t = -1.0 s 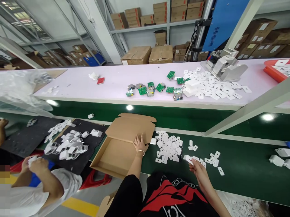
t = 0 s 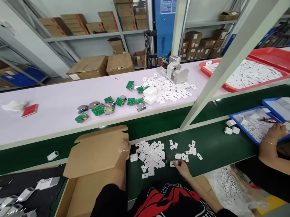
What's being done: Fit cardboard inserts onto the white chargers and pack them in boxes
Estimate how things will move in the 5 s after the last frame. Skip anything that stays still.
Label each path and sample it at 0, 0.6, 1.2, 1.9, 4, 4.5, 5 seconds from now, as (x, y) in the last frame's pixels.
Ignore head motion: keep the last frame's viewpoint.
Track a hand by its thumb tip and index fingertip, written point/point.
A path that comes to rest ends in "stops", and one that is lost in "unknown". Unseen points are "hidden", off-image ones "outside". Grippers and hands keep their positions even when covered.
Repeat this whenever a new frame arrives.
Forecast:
brown cardboard box with lid: (90, 188) (96, 194) (93, 198) (56, 206) outside (42, 216) (49, 214)
white charger: (174, 163) (170, 149) (170, 149) (177, 155) stops
right hand: (174, 161)/(177, 163) (171, 149)/(172, 148) (170, 150)/(169, 146) (121, 156)/(120, 153) (120, 171)/(117, 158) (123, 170)/(121, 157) (129, 171)/(129, 164)

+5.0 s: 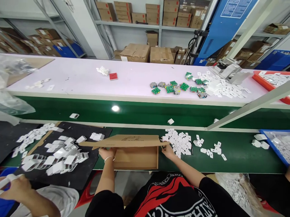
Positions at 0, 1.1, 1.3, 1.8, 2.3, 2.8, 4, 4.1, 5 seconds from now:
white charger: (203, 151) (197, 143) (198, 144) (208, 149) (217, 150) (215, 150) stops
right hand: (161, 149)/(161, 144) (197, 147)/(196, 143) (196, 146)/(194, 143) (205, 155)/(205, 145) (215, 157)/(210, 146) (213, 154)/(208, 146) (211, 154)/(208, 146) (212, 153)/(209, 146) (213, 152)/(208, 146)

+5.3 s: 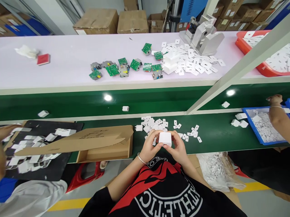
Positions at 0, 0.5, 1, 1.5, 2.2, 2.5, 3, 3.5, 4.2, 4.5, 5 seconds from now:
white charger: (165, 139) (167, 142) (165, 138) (150, 139) (141, 137) (141, 137) stops
white charger: (126, 108) (126, 108) (126, 108) (126, 108) (126, 108) (126, 108) (205, 85) (182, 117) (170, 134) (171, 135) (179, 138)
small white slotted insert: hidden hidden hidden (181, 135) (178, 135) (181, 136) (190, 142) (189, 126) (170, 136) (170, 141) hidden
left hand: (163, 142)/(164, 133) (164, 148)/(164, 136) (158, 137)/(162, 127) (152, 142)/(150, 136) (144, 140)/(140, 135) (161, 119)/(160, 113) (176, 112)/(175, 107) (177, 126)/(174, 114) (163, 135)/(168, 128) (164, 140)/(169, 135) (170, 142)/(172, 134)
right hand: (163, 144)/(165, 134) (168, 146)/(166, 137) (164, 144)/(166, 133) (167, 146)/(167, 137) (179, 138)/(179, 135) (180, 138)/(180, 137) (188, 144)/(188, 145) (186, 129)/(188, 126) (168, 138)/(169, 134) (170, 140)/(170, 131) (177, 142)/(177, 132)

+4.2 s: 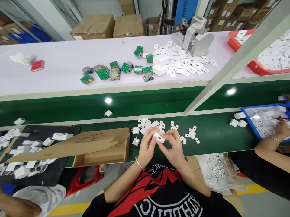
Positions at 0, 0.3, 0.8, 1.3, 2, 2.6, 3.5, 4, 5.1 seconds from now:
white charger: (158, 137) (159, 138) (166, 140) (166, 140) (166, 138) (166, 142) (165, 142) stops
left hand: (154, 137)/(160, 130) (155, 143)/(160, 137) (162, 145)/(164, 136) (161, 144)/(165, 138) (158, 141)/(163, 132) (164, 146)/(162, 142) (165, 145)/(159, 143) (162, 142)/(161, 141) (164, 143)/(162, 140)
right hand: (160, 141)/(160, 136) (162, 143)/(162, 133) (168, 144)/(169, 134) (166, 144)/(165, 135) (166, 140)/(165, 134) (171, 146)/(165, 139) (165, 145)/(163, 138) (167, 142)/(164, 136) (166, 143)/(165, 135)

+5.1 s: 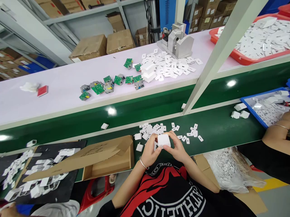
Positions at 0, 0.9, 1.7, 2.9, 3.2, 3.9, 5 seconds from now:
white charger: (164, 141) (163, 140) (139, 147) hidden hidden (146, 136) (146, 136)
white charger: (105, 126) (105, 126) (105, 126) (105, 126) (158, 93) (156, 106) (161, 139)
small white slotted insert: hidden hidden (182, 137) (180, 139) (181, 139) (181, 139) (166, 139)
left hand: (162, 145)/(161, 141) (160, 142)/(160, 134) (142, 148)/(138, 144) (152, 124)/(149, 121) (154, 117)/(149, 114) (163, 119)/(156, 113) (162, 141)/(160, 137)
right hand: (163, 144)/(162, 137) (162, 144)/(163, 134) (164, 149)/(162, 144) (180, 141)/(179, 139) (182, 143)/(181, 138) (183, 143)/(181, 139) (167, 138)/(167, 137)

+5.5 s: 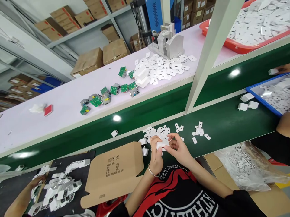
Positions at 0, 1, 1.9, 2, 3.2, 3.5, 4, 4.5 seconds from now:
white charger: (162, 146) (167, 142) (167, 142) (167, 142) (169, 141) (168, 142) (168, 141) (173, 140)
small white slotted insert: (163, 146) (167, 146) (167, 146) (167, 146) (170, 144) (170, 143) (170, 143) hidden
left hand: (158, 146)/(162, 142) (163, 144)/(168, 138) (162, 142)/(167, 138) (161, 142)/(167, 138) (166, 141)/(171, 138) (163, 142)/(169, 138) (166, 142)/(169, 138) (167, 143)/(166, 133)
right hand: (164, 146)/(167, 138) (167, 144)/(166, 138) (168, 142)/(167, 138) (166, 144)/(166, 137) (169, 141)/(170, 141) (171, 140)/(169, 142) (169, 144)/(167, 139) (173, 145)/(173, 135)

